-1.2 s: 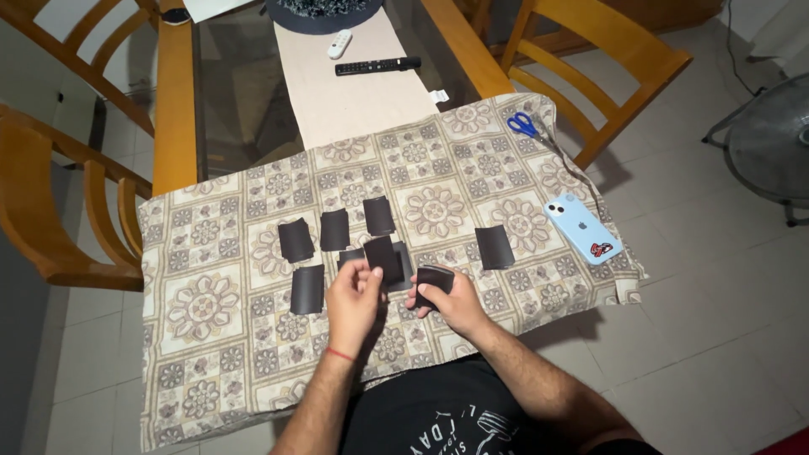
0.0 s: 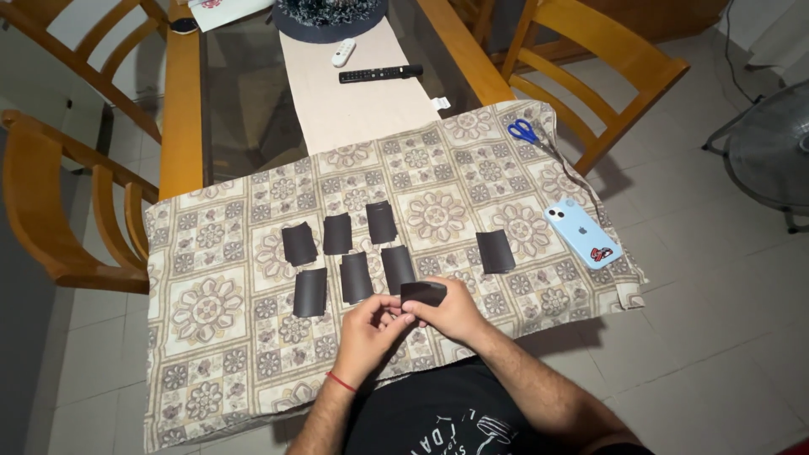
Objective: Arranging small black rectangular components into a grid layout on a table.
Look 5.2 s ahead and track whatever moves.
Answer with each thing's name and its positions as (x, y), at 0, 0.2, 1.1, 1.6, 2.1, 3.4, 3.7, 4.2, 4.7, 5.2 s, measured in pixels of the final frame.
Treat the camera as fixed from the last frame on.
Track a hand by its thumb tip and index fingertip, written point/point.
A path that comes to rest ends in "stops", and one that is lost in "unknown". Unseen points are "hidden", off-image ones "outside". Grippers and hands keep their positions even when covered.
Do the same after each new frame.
black rectangular card: hidden hidden hidden hidden hidden hidden hidden (404, 292) (400, 270) (397, 270)
left hand: (410, 318)/(403, 308) (402, 313)/(397, 316) (304, 301)/(300, 294) (333, 301)/(329, 294) (399, 315)/(397, 312) (357, 286)/(356, 277) (405, 306)/(404, 294) (395, 289)/(393, 289) (388, 265)/(383, 262) (401, 280)/(399, 281)
right hand: (405, 305)/(411, 302) (401, 307)/(409, 303) (418, 297)/(409, 295) (413, 299)/(405, 294) (404, 308)/(408, 303) (411, 297)/(407, 289) (411, 303)/(412, 294) (404, 308)/(413, 300) (423, 294)/(415, 289) (413, 301)/(415, 294)

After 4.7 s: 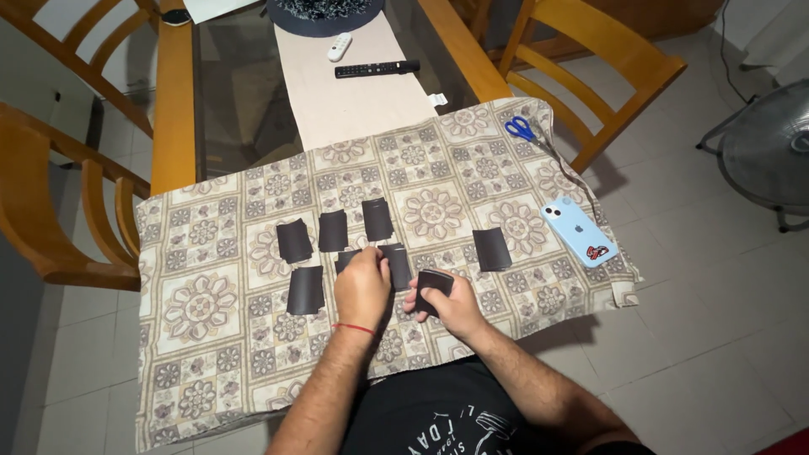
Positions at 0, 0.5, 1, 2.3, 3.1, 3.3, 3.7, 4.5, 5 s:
black rectangular card: hidden hidden (355, 275) (292, 240) stops
black rectangular card: hidden hidden hidden hidden (362, 244) (331, 228) stops
black rectangular card: hidden hidden hidden hidden hidden hidden hidden (388, 256) (376, 218)
left hand: (383, 262)/(379, 259) (397, 277)/(395, 277) (344, 273)/(344, 275) (410, 317)/(404, 291) (341, 249)/(343, 242) (322, 235)/(315, 225) (332, 237)/(321, 228) (374, 249)/(371, 253) (372, 224)/(363, 211)
right hand: (419, 291)/(411, 286) (409, 298)/(411, 291) (404, 298)/(406, 301) (404, 302)/(408, 295) (405, 291)/(407, 295) stops

